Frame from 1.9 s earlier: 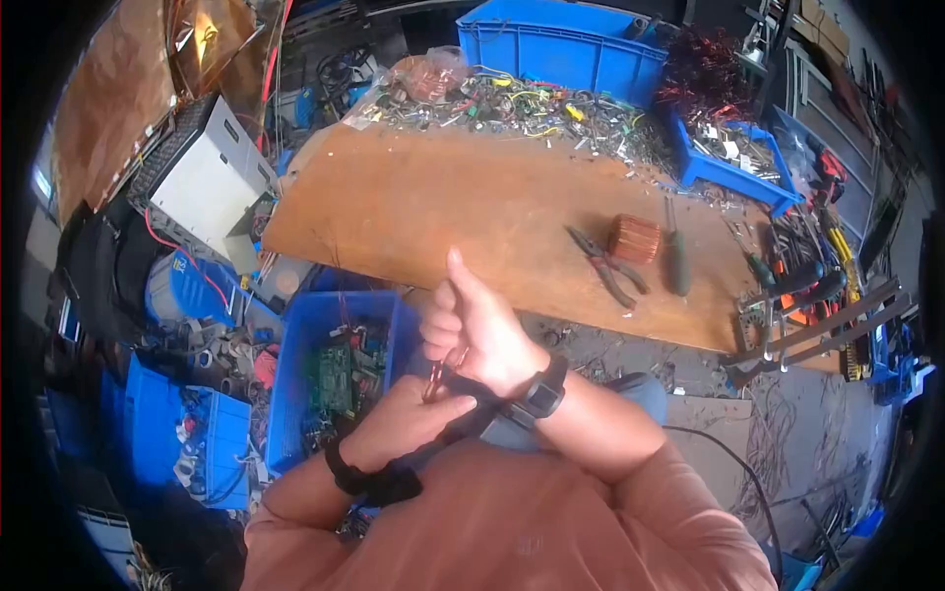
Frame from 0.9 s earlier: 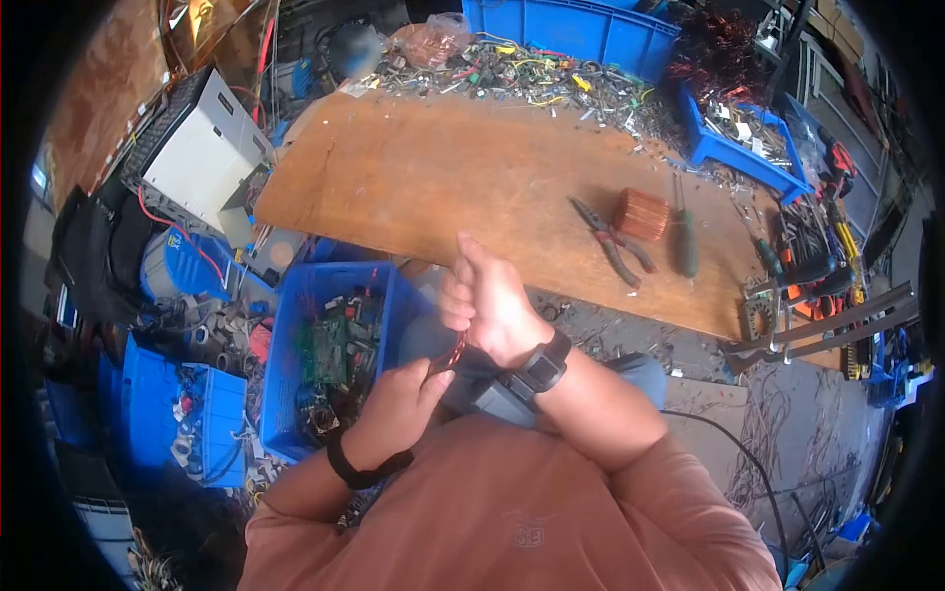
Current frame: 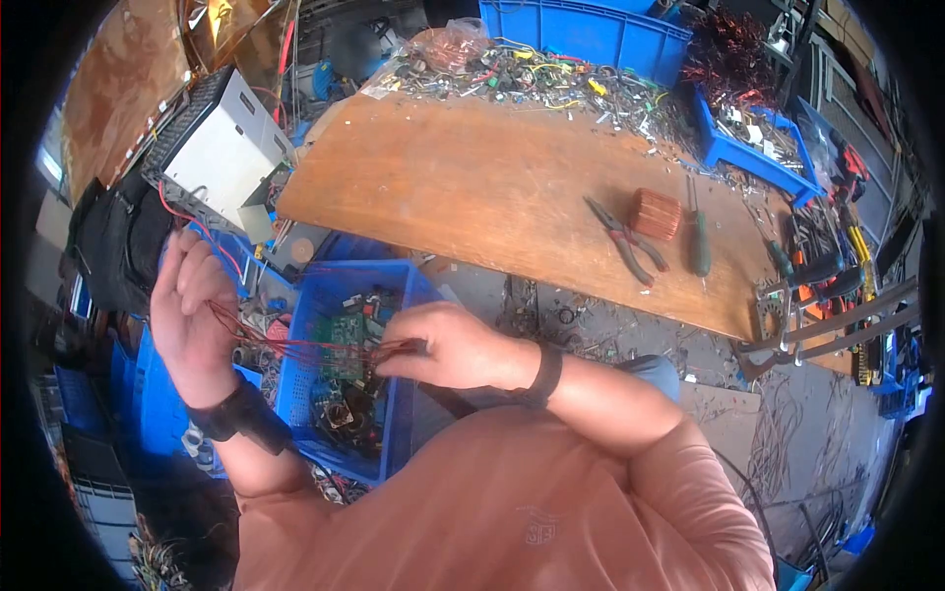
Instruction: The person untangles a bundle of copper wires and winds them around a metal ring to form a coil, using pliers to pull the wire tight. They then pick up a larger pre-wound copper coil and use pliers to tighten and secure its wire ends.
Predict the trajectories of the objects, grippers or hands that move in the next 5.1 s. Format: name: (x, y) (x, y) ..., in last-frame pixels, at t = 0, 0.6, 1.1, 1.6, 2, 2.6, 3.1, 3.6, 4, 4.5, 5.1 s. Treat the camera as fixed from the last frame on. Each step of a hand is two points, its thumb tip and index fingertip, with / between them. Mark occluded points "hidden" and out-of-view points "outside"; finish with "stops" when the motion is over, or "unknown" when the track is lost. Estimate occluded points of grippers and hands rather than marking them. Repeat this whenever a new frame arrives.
bundle of copper wire strands: (295, 349) (193, 261) (309, 181) (359, 131) (388, 187) (352, 148) (367, 79) (466, 42) (474, 158) (493, 228) (441, 230)
left hand: (172, 234)/(180, 239) (145, 304)/(122, 251) (138, 272)/(156, 278) (152, 267)/(169, 273) (249, 255)/(263, 269) (321, 263)/(316, 296) (218, 230)/(240, 270) (201, 219)/(225, 262) (259, 257)/(258, 282) (289, 230)/(274, 236) (326, 240)/(295, 235)
right hand: (388, 376)/(386, 355) (234, 284)/(256, 274) (433, 123)/(455, 68) (517, 288)/(499, 249) (466, 198)/(469, 115) (409, 155)/(486, 150) (466, 119)/(503, 128) (646, 175)/(639, 238) (672, 234)/(685, 283) (723, 331)/(690, 295) (550, 212)/(613, 283)

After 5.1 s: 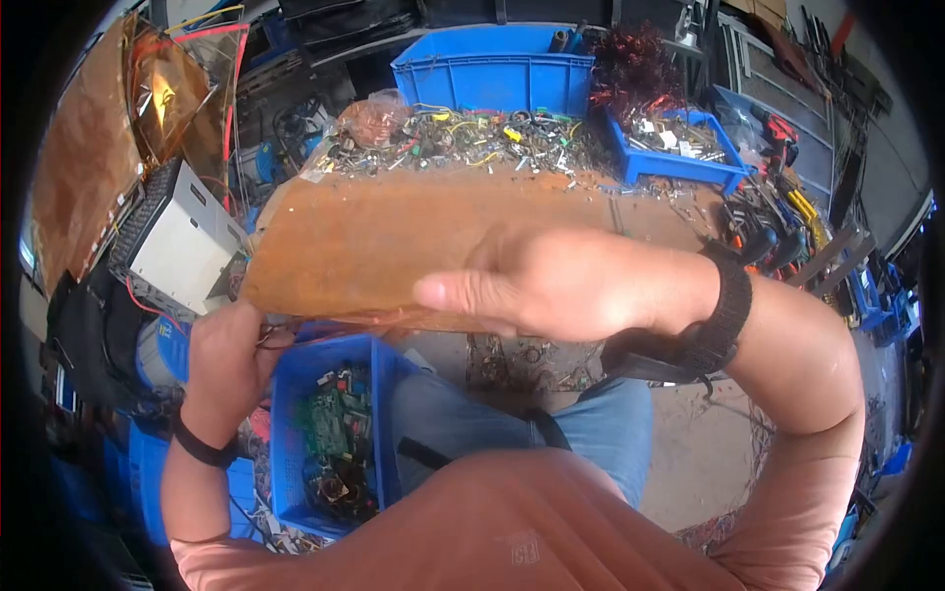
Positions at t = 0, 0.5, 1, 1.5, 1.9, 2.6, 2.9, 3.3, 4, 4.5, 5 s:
bundle of copper wire strands: (362, 316) (293, 281) (409, 292) (438, 263) (415, 309) (400, 371) (364, 405) (373, 384) (410, 359) (404, 338) (437, 383)
left hand: (282, 333)/(256, 332) (270, 292)/(257, 299) (299, 318)/(279, 330) (309, 333)/(301, 316) (343, 345)/(333, 326) (372, 385)/(371, 367) (378, 418)/(385, 431) (361, 407)/(365, 442) (366, 392)/(359, 435) (371, 365)/(371, 407) (404, 402)/(391, 432)
right hand: (426, 293)/(508, 331) (380, 292)/(431, 295) (478, 287)/(530, 309) (569, 277)/(567, 295) (501, 310)/(522, 324) (447, 362)/(461, 354) (411, 417)/(416, 414) (431, 377)/(421, 354) (499, 339)/(493, 334) (507, 317)/(507, 334) (522, 327)/(538, 323)

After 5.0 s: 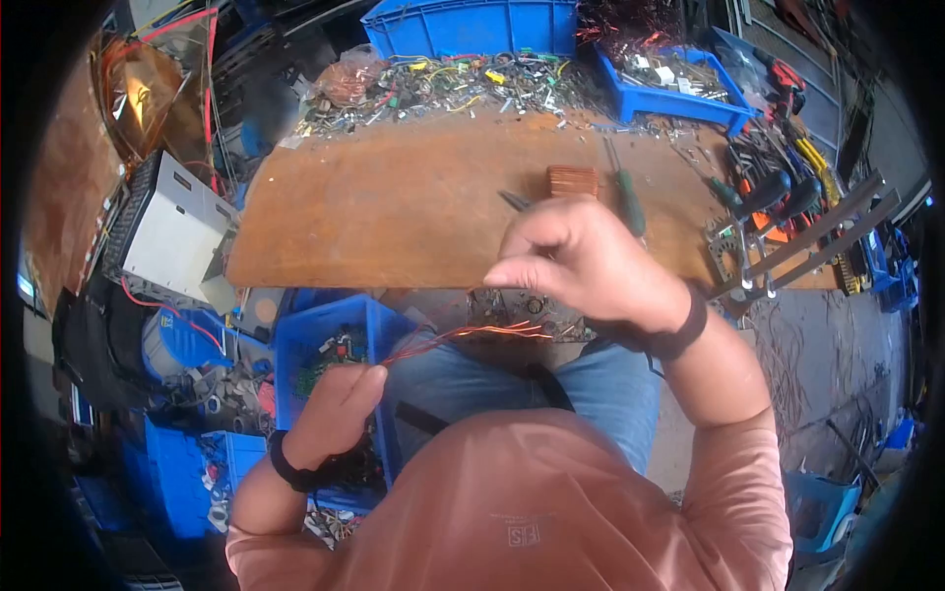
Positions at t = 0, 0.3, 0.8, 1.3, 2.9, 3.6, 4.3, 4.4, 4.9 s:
bundle of copper wire strands: (413, 349) (377, 300) (402, 322) (404, 284) hidden hidden (455, 273) (422, 240) (368, 282)
left hand: (377, 372)/(368, 405) (328, 345)/(328, 396) (349, 362)/(337, 409) (356, 307)/(350, 346) unknown
right hand: (493, 282)/(515, 276) (472, 253)/(479, 267) (504, 277)/(506, 292) (495, 290)/(503, 293) unknown

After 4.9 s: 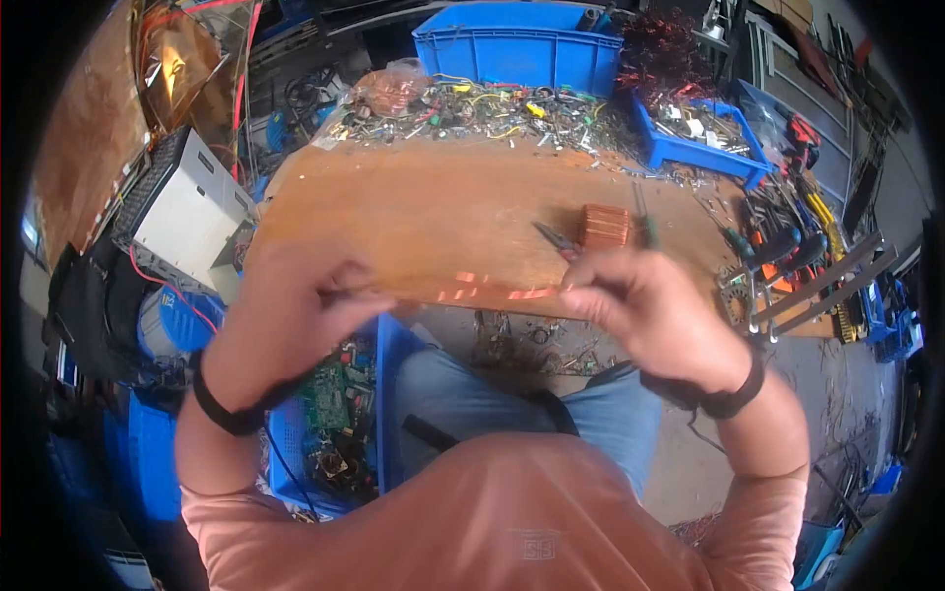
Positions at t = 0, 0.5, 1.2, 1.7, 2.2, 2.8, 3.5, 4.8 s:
bundle of copper wire strands: (443, 293) (422, 100) (451, 164) (429, 162) (483, 159) (470, 181) (514, 158) (555, 224)
left hand: (364, 284)/(353, 268) (396, 209)/(388, 259) (529, 282)/(532, 285) (539, 319)/(530, 304) (531, 345)/(528, 342) (521, 359)/(526, 361) (537, 367)/(530, 369) (538, 369)/(537, 352)
right hand: (570, 298)/(575, 294) (594, 101)/(600, 140) (580, 73)/(591, 126) (600, 72)/(588, 118) (630, 122)/(616, 143) (598, 123)/(592, 151) (630, 203)/(620, 262) (565, 281)/(510, 279)

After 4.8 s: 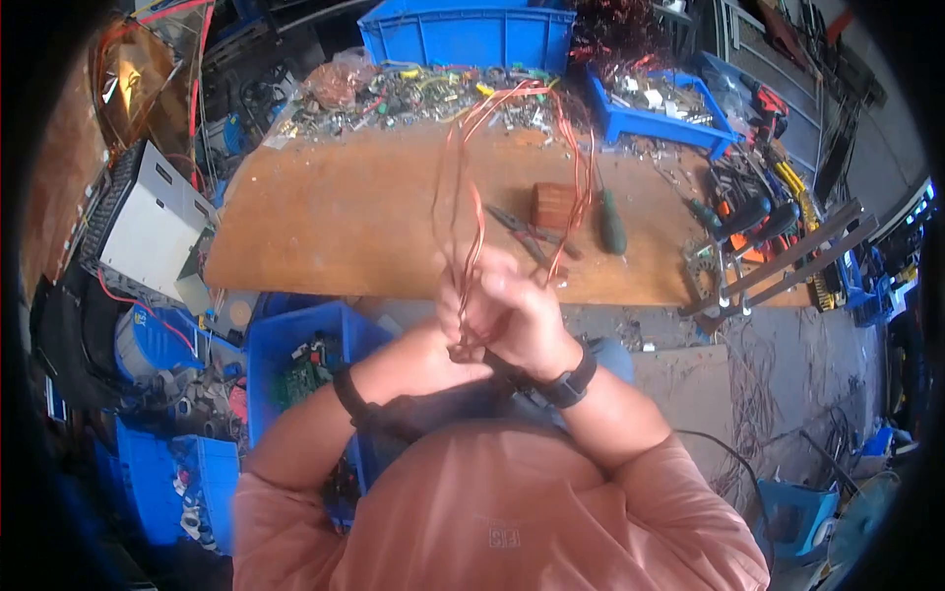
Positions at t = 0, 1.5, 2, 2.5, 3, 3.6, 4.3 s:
bundle of copper wire strands: (495, 207) (512, 284) (535, 289) (533, 298) (539, 324) (512, 312) (444, 338)
left hand: (492, 360)/(491, 342) (472, 390)/(454, 384) (466, 427)/(444, 421) (473, 403)/(455, 400) (454, 413)/(430, 403) (439, 392)/(412, 386) (367, 353)/(347, 347)
right hand: (500, 268)/(446, 269) (598, 213)/(493, 207) (654, 205)/(542, 171) (609, 183)/(559, 211) (629, 198)/(587, 223) (593, 171)/(584, 215) (513, 318)/(524, 309)

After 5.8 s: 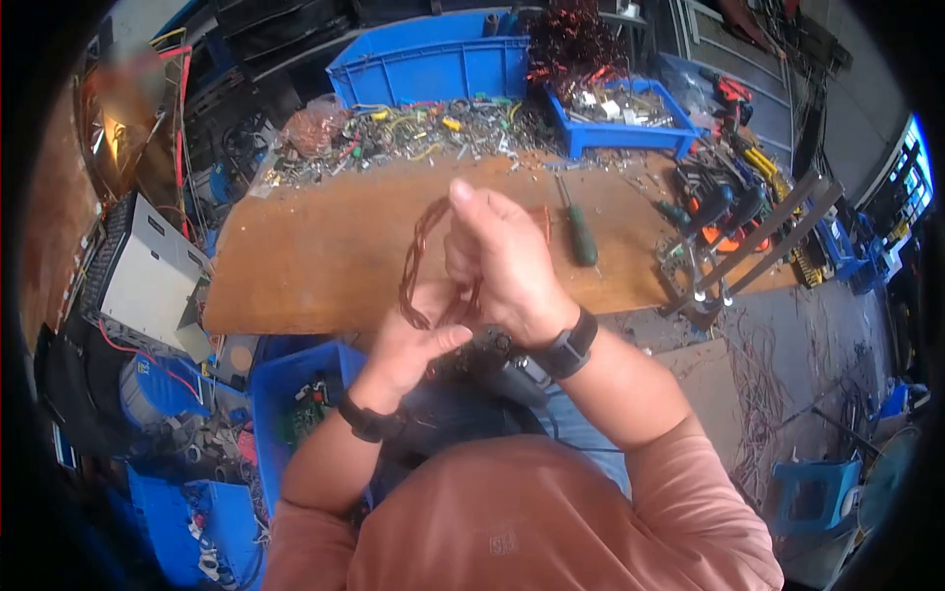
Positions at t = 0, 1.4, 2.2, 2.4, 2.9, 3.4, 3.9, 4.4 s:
bundle of copper wire strands: (425, 251) (477, 307) (462, 291) (455, 252) (412, 322) (432, 318) (444, 289) (573, 28)
left hand: (467, 327)/(465, 283) (494, 323)/(486, 315) (417, 291)/(425, 241) (410, 296)/(395, 254) (411, 282)/(431, 294) (430, 270)/(435, 313) (401, 246)/(424, 239) (376, 280)/(360, 271)
right hand: (457, 189)/(464, 222) (509, 208)/(499, 260) (473, 315)/(491, 293) (456, 316)/(464, 307) (437, 362)/(436, 344) (447, 363)/(451, 344) (498, 338)/(491, 329) (603, 51)/(593, 65)

